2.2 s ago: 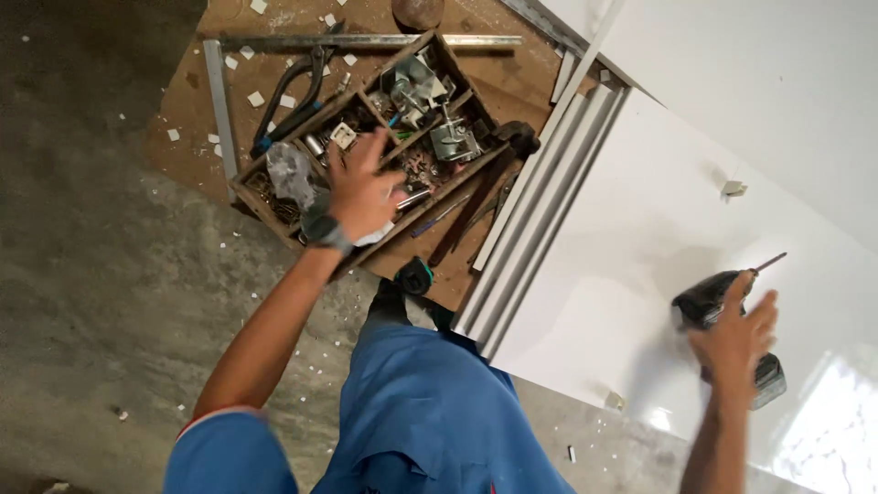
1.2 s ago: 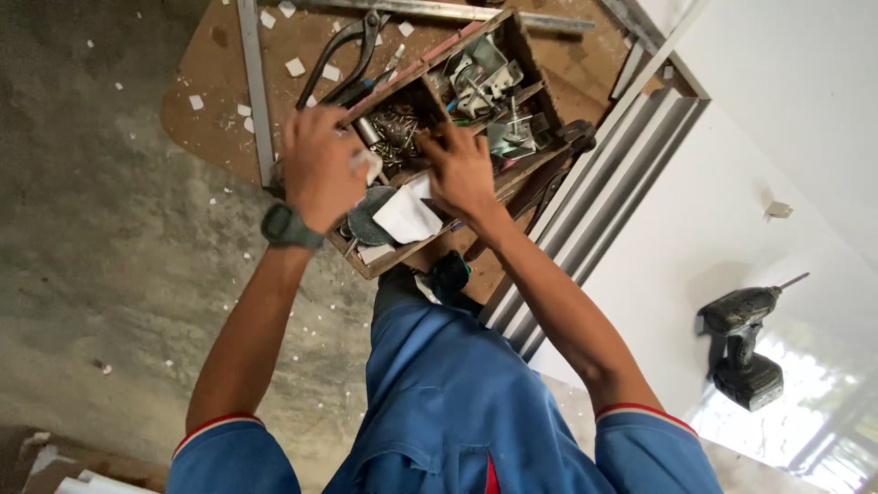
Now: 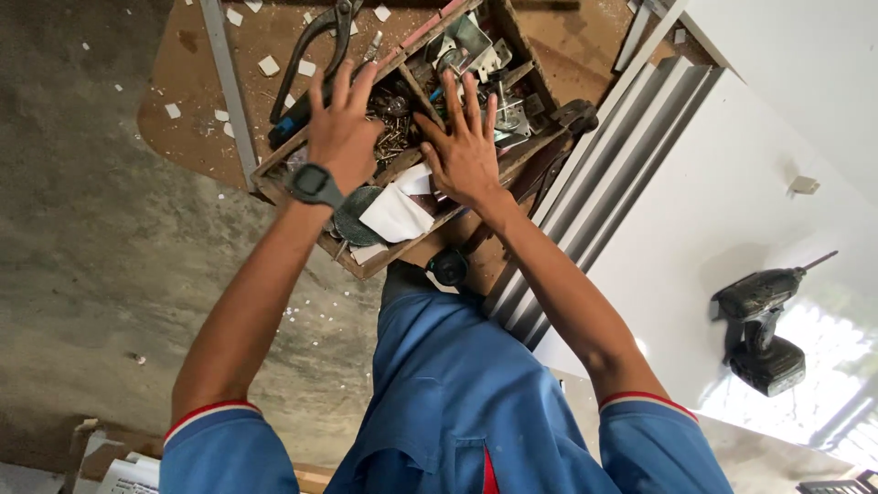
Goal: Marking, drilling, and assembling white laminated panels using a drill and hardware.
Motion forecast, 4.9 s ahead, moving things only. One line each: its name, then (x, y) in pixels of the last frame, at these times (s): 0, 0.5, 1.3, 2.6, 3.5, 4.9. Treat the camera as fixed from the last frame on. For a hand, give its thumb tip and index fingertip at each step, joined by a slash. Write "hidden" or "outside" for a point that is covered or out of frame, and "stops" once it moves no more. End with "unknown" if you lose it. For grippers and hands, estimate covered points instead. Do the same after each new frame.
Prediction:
left hand: (362, 136)/(367, 138) (363, 135)/(365, 125) (365, 147)/(360, 144) (348, 138)/(358, 132) (364, 128)/(361, 129) (355, 116)/(355, 124)

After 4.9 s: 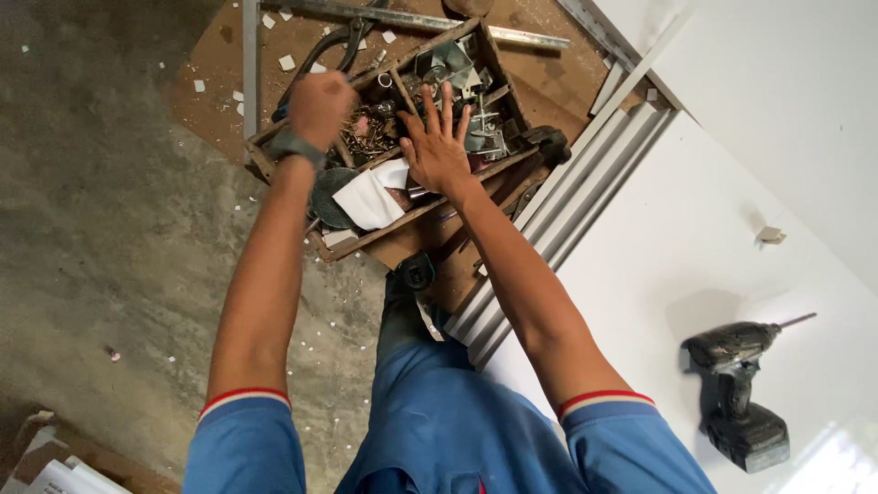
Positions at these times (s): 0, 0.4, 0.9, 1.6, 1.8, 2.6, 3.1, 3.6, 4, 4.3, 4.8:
black cordless drill: (731, 381) (731, 381) (733, 384) outside outside outside outside outside outside outside outside
handful of small screws: hidden (355, 112) (466, 190) outside outside outside outside hidden hidden hidden hidden
left hand: (345, 100)/(345, 108) (340, 97)/(368, 84) (456, 175)/(467, 175) (733, 493)/outside outside outside outside outside outside outside outside
right hand: (403, 136)/(401, 110) (410, 146)/(408, 115) (701, 386)/(761, 368) outside outside outside outside outside outside outside outside

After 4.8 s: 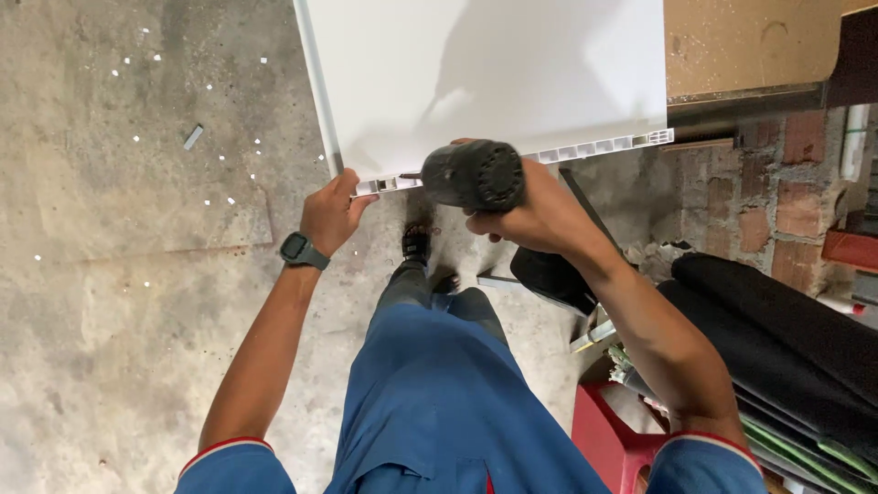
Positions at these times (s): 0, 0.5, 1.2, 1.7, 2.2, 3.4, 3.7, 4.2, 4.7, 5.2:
black cordless drill: (491, 192) (465, 177) (431, 168) (416, 174) (417, 179) (406, 185) (407, 186) (500, 160) (696, 353) (661, 384)
left hand: (375, 198)/(354, 187) (372, 197)/(355, 182) (392, 198)/(366, 190) (405, 195)/(389, 176) (408, 196)/(391, 175) (399, 193)/(391, 175) (400, 189)/(391, 173) (386, 201)/(372, 169) (481, 241)/(481, 235) (573, 244)/(581, 247)
right hand: (472, 226)/(454, 148) (463, 211)/(446, 167) (447, 204)/(417, 159) (448, 208)/(404, 156) (452, 211)/(398, 159) (440, 207)/(387, 158) (427, 216)/(386, 160) (522, 211)/(491, 174) (666, 356)/(693, 311) (635, 392)/(678, 337)

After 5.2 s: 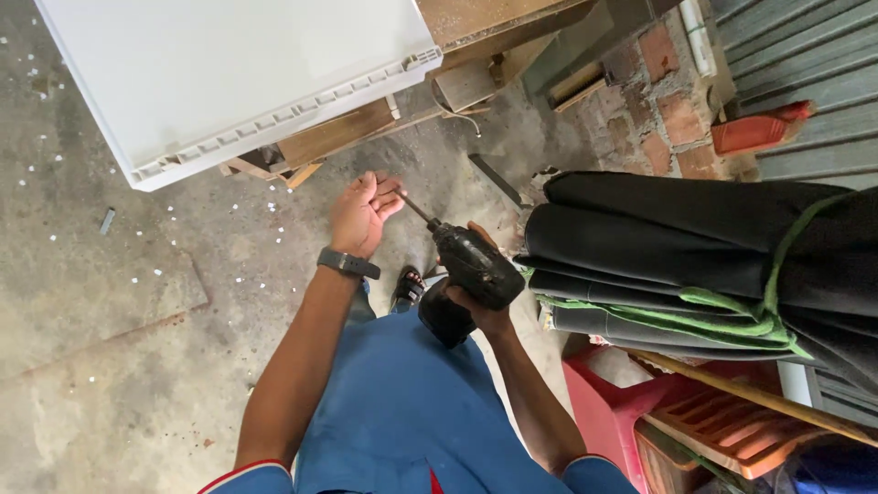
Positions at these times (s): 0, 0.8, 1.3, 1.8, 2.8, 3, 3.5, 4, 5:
black cordless drill: (471, 277) (478, 277) (482, 253) (516, 208) (489, 42) (463, 23) (446, 13) (440, 8) (435, 7)
handful of small screws: (386, 196) (389, 199) (415, 175) hidden hidden hidden hidden hidden hidden
left hand: (370, 175)/(384, 178) (375, 168)/(386, 185) (379, 153)/(413, 163) (412, 78)/(399, 53) (408, 70)/(394, 52) (410, 70)/(395, 54) (410, 70)/(395, 56) (411, 64)/(396, 48) (413, 61)/(406, 51)
right hand: (445, 292)/(475, 226) (452, 289)/(479, 226) (452, 264)/(488, 204) (489, 217)/(538, 163) (467, 65)/(461, 32) (448, 52)/(439, 19) (437, 46)/(433, 18) (433, 45)/(433, 26) (439, 44)/(438, 18)

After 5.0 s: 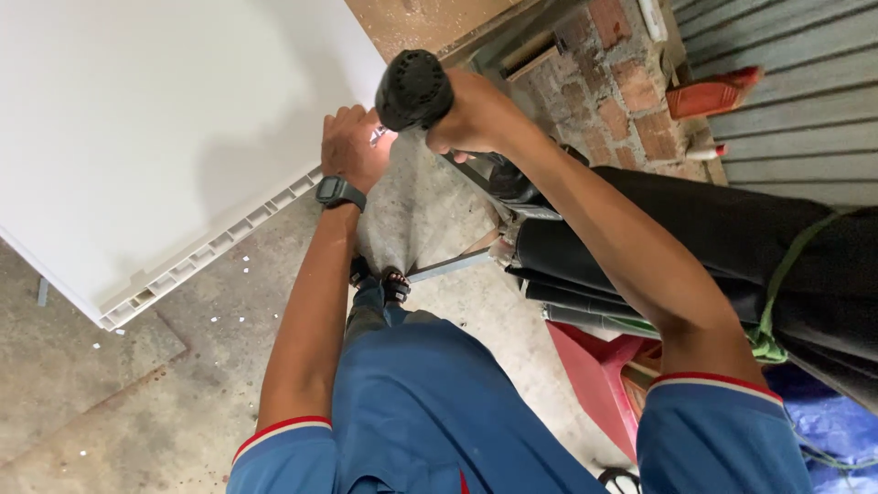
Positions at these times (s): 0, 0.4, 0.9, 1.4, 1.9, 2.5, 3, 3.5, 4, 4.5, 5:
black cordless drill: (425, 103) (421, 106) (419, 106) (416, 107) (421, 96) (413, 101) (476, 82) (514, 262) (495, 313) (503, 308) (506, 287)
handful of small screws: hidden hidden hidden hidden hidden hidden hidden hidden (368, 243) (391, 224) (408, 218)
left hand: (392, 131)/(383, 123) (387, 129)/(381, 126) (386, 126)/(379, 131) (387, 130)/(378, 131) (394, 130)/(381, 127) (389, 136)/(380, 127) (389, 137)/(377, 122) (358, 206)/(365, 213) (352, 230)/(357, 227) (371, 208)/(384, 201) (400, 191)/(403, 195)
right hand: (437, 145)/(429, 112) (435, 146)/(424, 109) (435, 144)/(423, 112) (429, 143)/(417, 110) (445, 142)/(436, 127) (436, 141)/(422, 119) (477, 140)/(459, 112) (490, 286)/(487, 235) (473, 340)/(479, 267) (477, 332)/(491, 255) (480, 307)/(498, 250)

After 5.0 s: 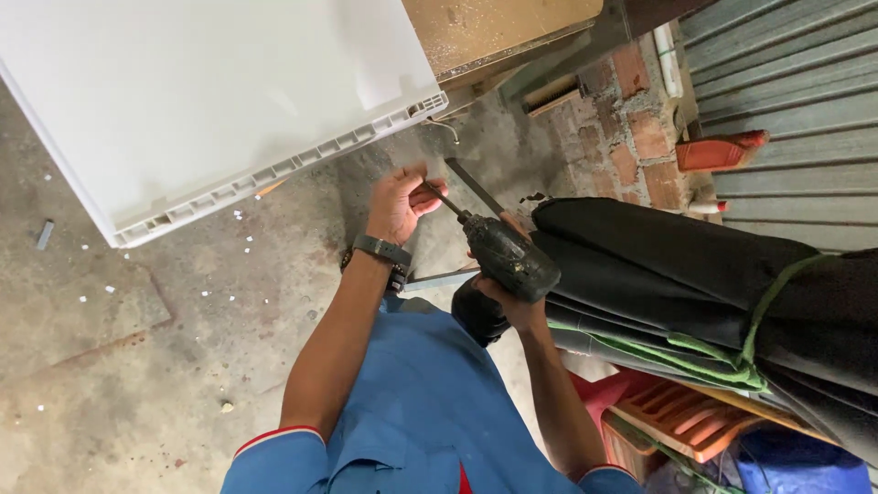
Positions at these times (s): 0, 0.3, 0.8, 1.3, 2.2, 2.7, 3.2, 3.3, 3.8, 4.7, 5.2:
black cordless drill: (505, 268) (506, 247) (503, 243) (509, 223) (491, 86) (476, 78) (465, 72) stops
left hand: (420, 166)/(422, 172) (425, 153)/(437, 165) (417, 146)/(424, 161) (426, 136)/(430, 149) (419, 114)/(409, 100) (422, 113)/(414, 98) (421, 112)/(416, 96) (421, 111)/(415, 96) (418, 112)/(414, 96) (389, 121)/(407, 96) (390, 125)/(407, 98)
right hand: (477, 283)/(502, 232) (478, 257)/(510, 198) (477, 259)/(489, 221) (476, 237)/(502, 174) (474, 114)/(468, 83) (470, 113)/(467, 93) (475, 107)/(470, 82) (475, 106)/(469, 84) (477, 109)/(467, 83) (477, 105)/(472, 92) (476, 112)/(462, 93)

